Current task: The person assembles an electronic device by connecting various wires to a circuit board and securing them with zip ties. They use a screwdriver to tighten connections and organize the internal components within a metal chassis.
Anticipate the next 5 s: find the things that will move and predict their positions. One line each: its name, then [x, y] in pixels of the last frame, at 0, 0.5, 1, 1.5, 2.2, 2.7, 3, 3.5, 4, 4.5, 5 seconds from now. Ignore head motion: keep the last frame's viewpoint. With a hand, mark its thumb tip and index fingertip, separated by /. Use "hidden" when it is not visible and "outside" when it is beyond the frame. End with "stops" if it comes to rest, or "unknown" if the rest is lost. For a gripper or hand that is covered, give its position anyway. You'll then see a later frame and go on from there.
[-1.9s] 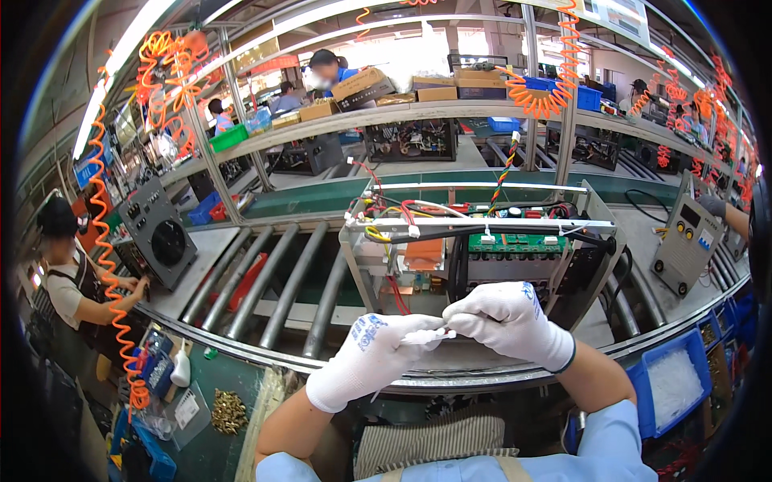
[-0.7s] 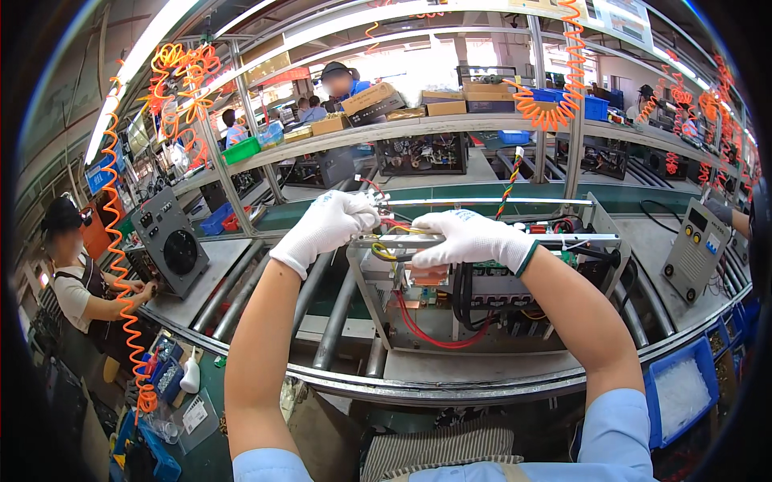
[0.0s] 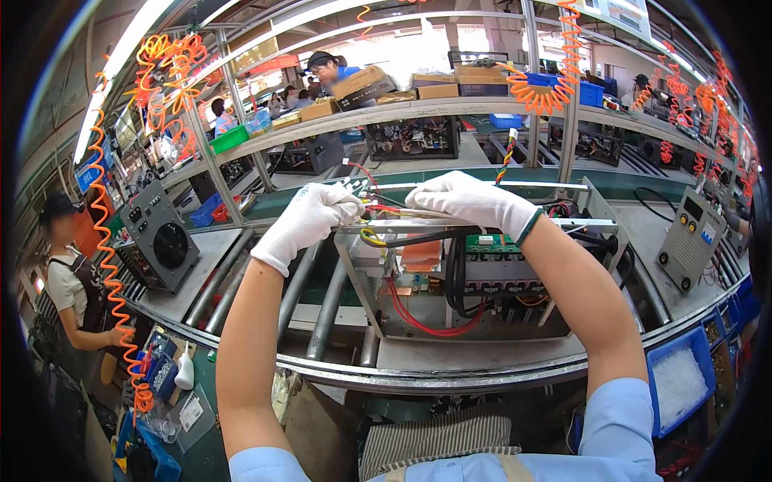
bunch of white zip ties: [355, 193] [350, 195] [344, 209] [363, 263] [388, 278] [400, 273] [398, 267] [387, 264] hidden hidden hidden
white zip tie: hidden hidden hidden hidden [380, 239] [383, 235] [389, 231] [399, 226] [402, 228] [406, 214] [408, 218]
left hand: [353, 212]/[358, 215] [352, 211]/[355, 216] [335, 217]/[338, 216] [370, 250]/[382, 222] [395, 259]/[402, 256] [403, 248]/[411, 249] [406, 246]/[411, 245] [399, 233]/[406, 230] [401, 230]/[407, 239] [408, 211]/[397, 222] [408, 215]/[410, 213]
right hand: [416, 201]/[412, 206] [407, 245]/[416, 235] [403, 248]/[400, 232] [405, 240]/[406, 235] [393, 238]/[398, 229] [402, 240]/[396, 228] [415, 242]/[403, 220] [409, 243]/[405, 226] stops

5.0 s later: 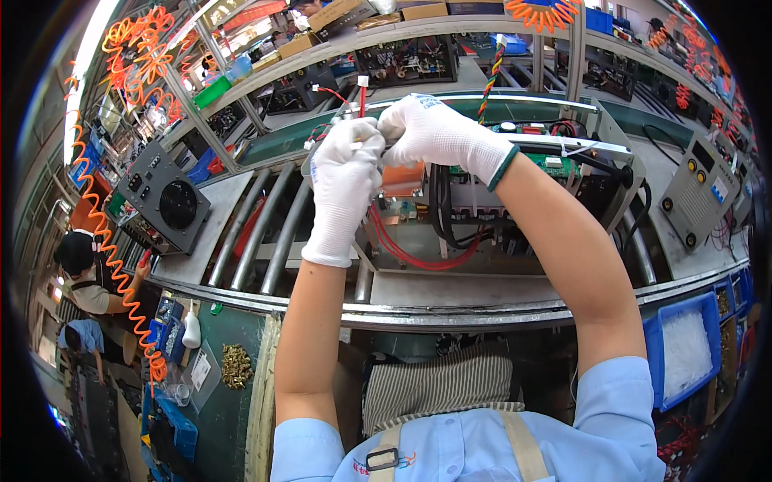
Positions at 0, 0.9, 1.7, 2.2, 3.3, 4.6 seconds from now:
bunch of white zip ties: hidden [437, 331] [424, 226] [433, 228] [414, 172] [423, 166]
white zip tie: [382, 139] [379, 162] stops
white zip tie: hidden hidden [491, 212] hidden [440, 182] [432, 178]
left hand: [378, 134]/[381, 132] [435, 340]/[453, 336] [418, 204]/[428, 194] [408, 158]/[416, 166] [425, 186]/[421, 187] [427, 172]/[404, 183]
right hand: [388, 165]/[386, 149] [451, 330]/[445, 316] [526, 211]/[519, 204] [457, 168]/[455, 165] [460, 178]/[455, 170] [450, 212]/[434, 193]

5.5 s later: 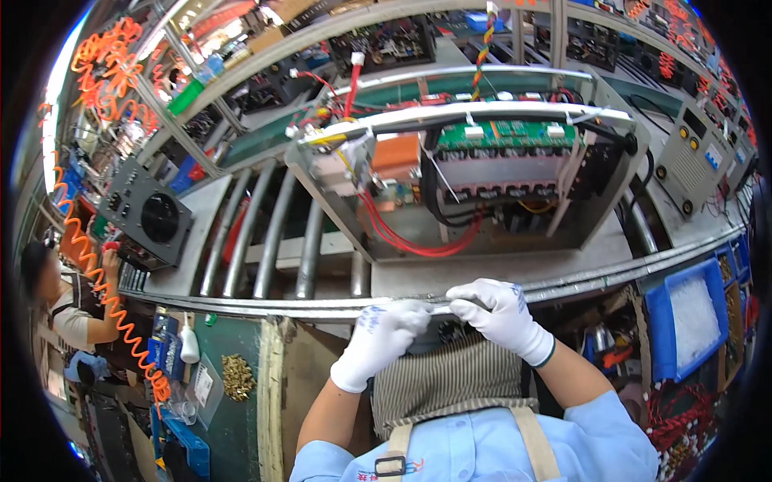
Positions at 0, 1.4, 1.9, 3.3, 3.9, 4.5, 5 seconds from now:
bunch of white zip ties: [416, 316] hidden hidden [408, 207] [414, 221] hidden hidden
white zip tie: [437, 305] hidden [430, 218] [425, 219] [430, 218] [419, 226] [409, 234]
thick red cable loop: [414, 251] [420, 207] [431, 228] [426, 216] [429, 213] [423, 199] [435, 225]
left hand: [409, 323]/[424, 309] [411, 215]/[411, 211] [416, 213]/[416, 214] [427, 222]/[411, 208] [423, 228]/[422, 216] [440, 216]/[432, 227] [434, 346]/[445, 337]
right hand: [455, 303]/[453, 292] [437, 201]/[433, 199] [441, 211]/[438, 206] [440, 223]/[438, 223] [433, 230]/[432, 212] [428, 221]/[432, 208] [445, 340]/[437, 327]

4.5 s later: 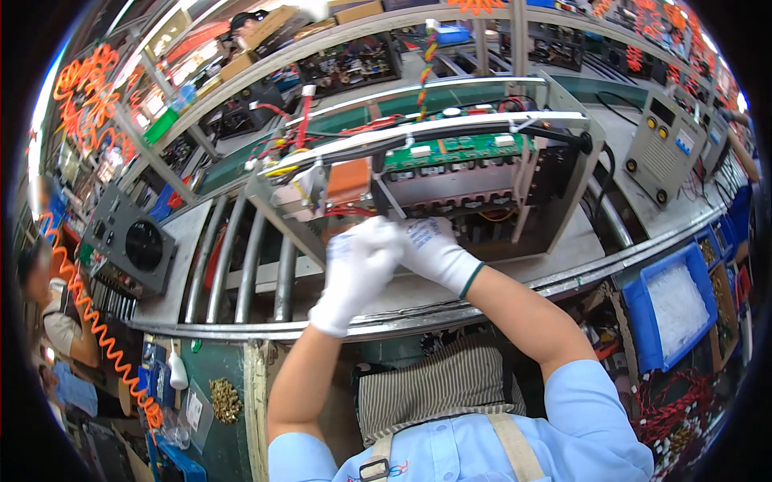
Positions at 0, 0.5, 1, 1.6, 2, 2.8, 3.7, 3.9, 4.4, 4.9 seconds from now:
bunch of white zip ties: hidden hidden [417, 368] hidden hidden hidden [352, 283] [351, 280] hidden hidden
white zip tie: hidden hidden hidden [424, 308] [404, 254] hidden hidden hidden [407, 247] [411, 244]
thick red cable loop: [380, 219] [393, 244] [393, 244] [393, 244] [391, 237] [400, 230] [399, 234] [398, 234] [389, 230] [391, 234]
left hand: [395, 235]/[390, 246] [408, 359]/[417, 350] [416, 366]/[427, 363] [363, 314]/[362, 301] [389, 272]/[394, 249] [386, 261]/[384, 260] [400, 258]/[388, 243] [403, 262]/[400, 246] [397, 254]/[403, 241] [393, 256]/[398, 245]
right hand: [390, 240]/[394, 226] [414, 353]/[405, 341] [411, 356]/[404, 344] [452, 298]/[444, 291] [423, 266]/[426, 230] [425, 235]/[418, 225] [418, 216]/[416, 215] [418, 217]/[417, 216] [416, 247]/[421, 240] [423, 245]/[422, 239]

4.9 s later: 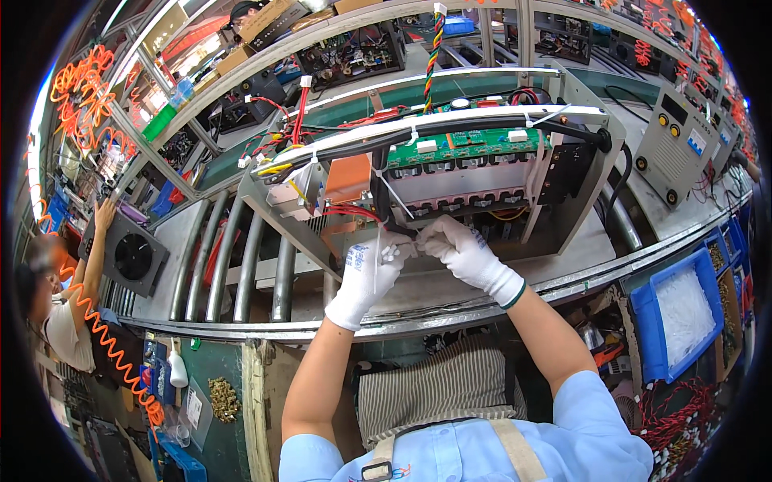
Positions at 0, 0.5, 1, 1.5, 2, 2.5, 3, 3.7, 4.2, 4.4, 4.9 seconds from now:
open metal chassis with circuit boards: [434, 178] [434, 178] [434, 178] [434, 178] [434, 178] [434, 178] [434, 178] [434, 178] [433, 187] [405, 164] [392, 161]
bunch of white zip ties: hidden hidden [390, 254] [392, 254] [382, 258] [372, 262] [362, 266] hidden hidden hidden hidden
white zip tie: [414, 243] [409, 245] [407, 245] [408, 246] [410, 247] [433, 241] [437, 240] [412, 249] stops
thick red cable loop: [392, 233] [391, 233] [394, 238] [394, 235] [402, 233] [407, 230] [411, 228] [398, 221] stops
left hand: [394, 255]/[400, 244] [401, 254]/[402, 242] [390, 253]/[394, 242] [400, 254]/[401, 242] [391, 253]/[387, 236] [429, 244]/[419, 250] [428, 252]/[429, 242] [303, 266]/[312, 261] [274, 182]/[289, 172] [265, 178]/[281, 171] [251, 204]/[268, 198]
right hand: [426, 244]/[425, 238] [419, 250]/[416, 240] [419, 240]/[420, 237] [416, 250]/[417, 243] [424, 269]/[418, 254] [434, 239]/[433, 229] [438, 236]/[441, 230] [609, 243]/[623, 211] [548, 189]/[596, 179] [513, 137]/[560, 129] [568, 150]/[586, 141]

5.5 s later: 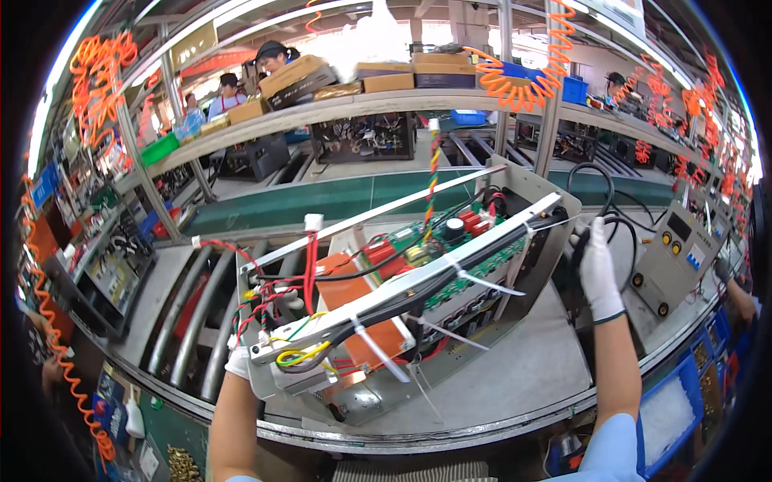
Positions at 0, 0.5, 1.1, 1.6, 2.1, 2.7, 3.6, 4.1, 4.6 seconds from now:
open metal chassis with circuit boards: [410, 295] [374, 293] [469, 310] [504, 344] [495, 313] [445, 319] stops
bunch of white zip ties: hidden hidden hidden hidden hidden hidden outside [365, 361] hidden
black power cord: [609, 223] [537, 218] hidden hidden hidden hidden hidden hidden hidden
twisted red and black wire: hidden hidden hidden [449, 329] [449, 329] [449, 329] [449, 329] [400, 320] [409, 325]
left hand: [255, 294]/[278, 291] [235, 325]/[257, 322] outside/[428, 467] [356, 254]/[350, 251] [381, 222]/[378, 208] [278, 309]/[273, 304] outside [370, 361]/[371, 343] [337, 314]/[341, 319]
right hand: [597, 221]/[575, 225] [529, 186]/[495, 188] [562, 233]/[531, 222] outside/[662, 420] [547, 445]/[623, 441] [585, 337]/[625, 304] outside/[412, 481] [379, 368]/[378, 344] [390, 365]/[386, 329]

